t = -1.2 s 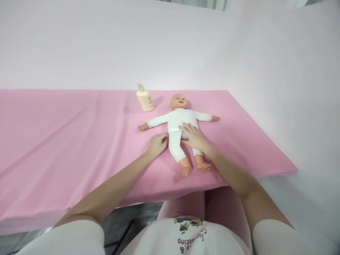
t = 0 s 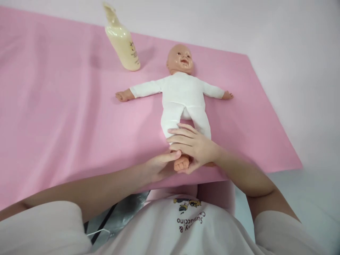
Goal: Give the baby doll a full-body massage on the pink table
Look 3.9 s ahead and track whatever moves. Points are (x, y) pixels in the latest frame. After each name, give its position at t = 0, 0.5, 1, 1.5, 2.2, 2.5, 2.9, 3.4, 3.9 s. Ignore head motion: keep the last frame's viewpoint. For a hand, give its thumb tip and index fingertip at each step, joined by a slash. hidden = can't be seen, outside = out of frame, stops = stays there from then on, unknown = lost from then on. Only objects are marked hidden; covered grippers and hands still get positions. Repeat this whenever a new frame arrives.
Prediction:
right hand: (175, 172)/(167, 151) (182, 176)/(174, 157) (182, 176)/(182, 159) (180, 161)/(189, 158) (178, 179)/(175, 159) (178, 178)/(175, 160) (176, 176)/(174, 161) (176, 175)/(172, 159) (178, 179)/(174, 161)

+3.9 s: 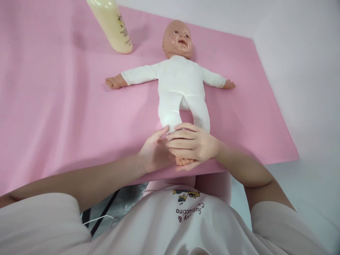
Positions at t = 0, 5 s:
left hand: (173, 125)/(185, 132) (164, 124)/(168, 132)
right hand: (176, 172)/(172, 154) (170, 156)/(156, 156)

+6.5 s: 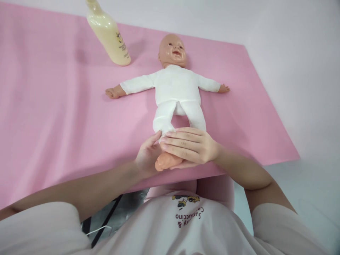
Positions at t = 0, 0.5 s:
left hand: (166, 132)/(170, 136) (167, 137)/(178, 136)

